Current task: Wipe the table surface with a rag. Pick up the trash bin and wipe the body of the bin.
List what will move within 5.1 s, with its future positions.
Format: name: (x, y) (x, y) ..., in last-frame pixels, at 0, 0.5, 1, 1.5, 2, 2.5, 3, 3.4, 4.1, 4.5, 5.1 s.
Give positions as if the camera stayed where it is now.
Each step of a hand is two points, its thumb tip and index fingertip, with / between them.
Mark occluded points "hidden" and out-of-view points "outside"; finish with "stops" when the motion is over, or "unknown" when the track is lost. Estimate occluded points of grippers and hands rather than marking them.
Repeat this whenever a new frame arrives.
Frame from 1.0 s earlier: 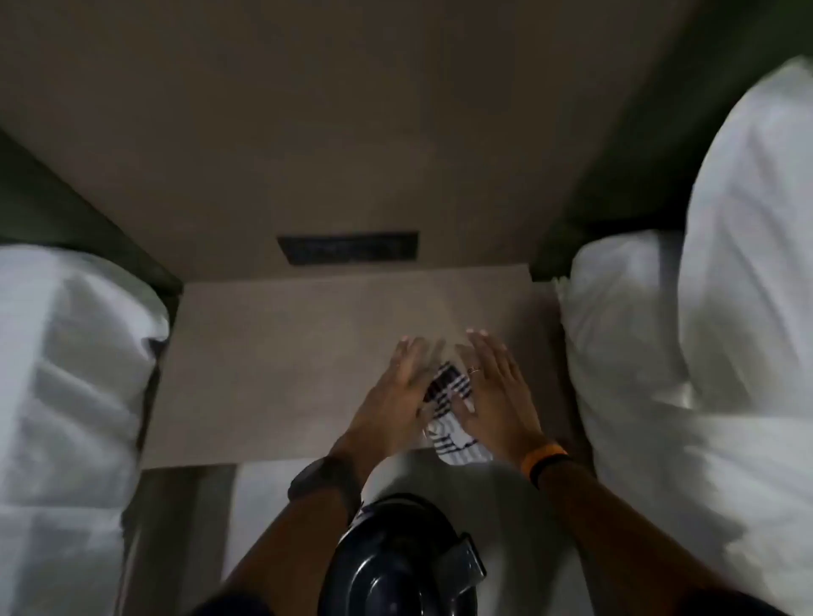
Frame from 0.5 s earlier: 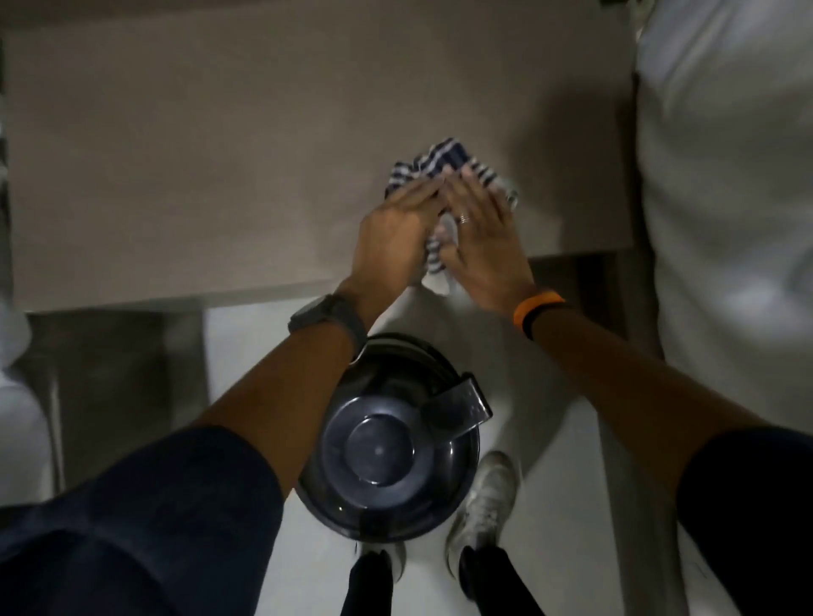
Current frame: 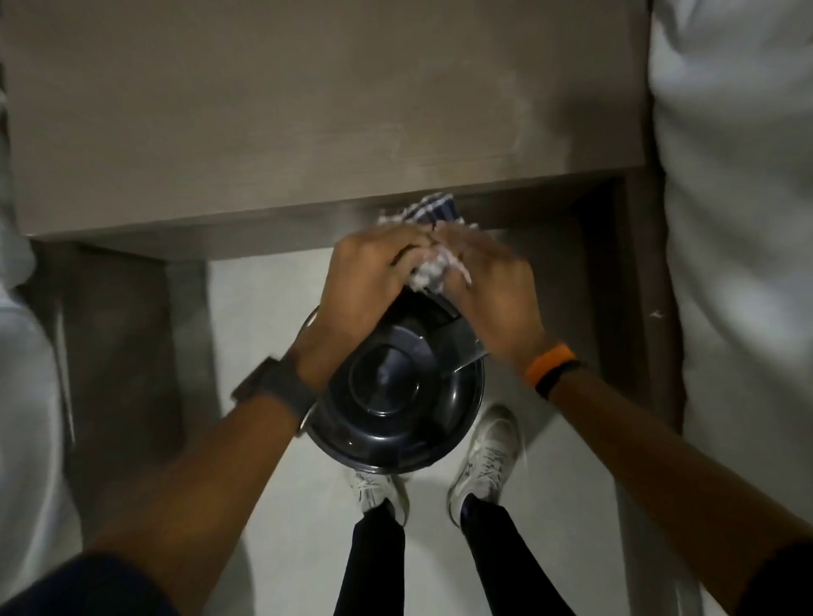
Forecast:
blue and white checkered rag: (429, 241) (375, 397) (472, 354) (407, 387) (415, 418) (436, 308) (430, 339) (385, 351) (433, 318) (440, 300) (407, 386)
dark pedal trash bin with lid: (394, 378) (386, 378) (394, 381) (390, 384) (367, 371) (377, 376) (376, 366) (359, 376) (366, 376) (377, 382) (385, 400)
left hand: (417, 246)/(426, 241) (341, 346)/(337, 319) (385, 368)/(357, 285) (375, 475)/(419, 424) (363, 474)/(373, 430) (374, 442)/(371, 414) (393, 442)/(397, 428) (405, 459)/(410, 451) (362, 352)/(333, 322) (391, 373)/(350, 318) (381, 425)/(371, 374)
right hand: (453, 265)/(449, 230) (367, 439)/(347, 396) (482, 364)/(490, 334) (422, 388)/(402, 357) (436, 454)/(418, 414) (421, 332)/(425, 320) (422, 348)/(428, 314) (395, 371)/(374, 338) (423, 308)/(417, 301) (436, 301)/(433, 299) (407, 395)/(408, 351)

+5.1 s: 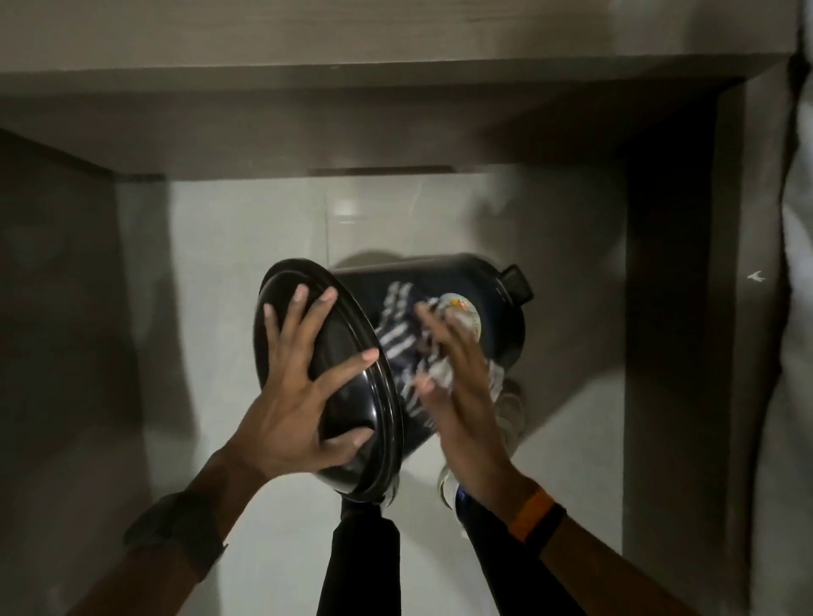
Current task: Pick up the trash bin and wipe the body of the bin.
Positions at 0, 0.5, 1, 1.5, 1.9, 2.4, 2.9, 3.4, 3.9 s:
blue and white checkered rag: (422, 345) (440, 337) (426, 375) (458, 361) (496, 301) (492, 325) (436, 289) (460, 333) (502, 358)
dark pedal trash bin with lid: (387, 362) (395, 366) (400, 412) (394, 407) (412, 354) (426, 345) (417, 374) (409, 389) (420, 400)
left hand: (384, 396)/(374, 326) (435, 440)/(376, 351) (418, 446)/(349, 379) (409, 434)/(348, 369) (444, 333)/(398, 262) (446, 414)/(403, 342) (452, 383)/(402, 319) (435, 414)/(393, 352) (485, 433)/(427, 369)
right hand: (422, 358)/(426, 299) (431, 335)/(428, 295) (423, 376)/(412, 341) (459, 363)/(454, 342) (503, 298)/(484, 310) (499, 321)/(486, 311) (431, 286)/(421, 292) (470, 326)/(460, 327) (511, 370)/(501, 348)

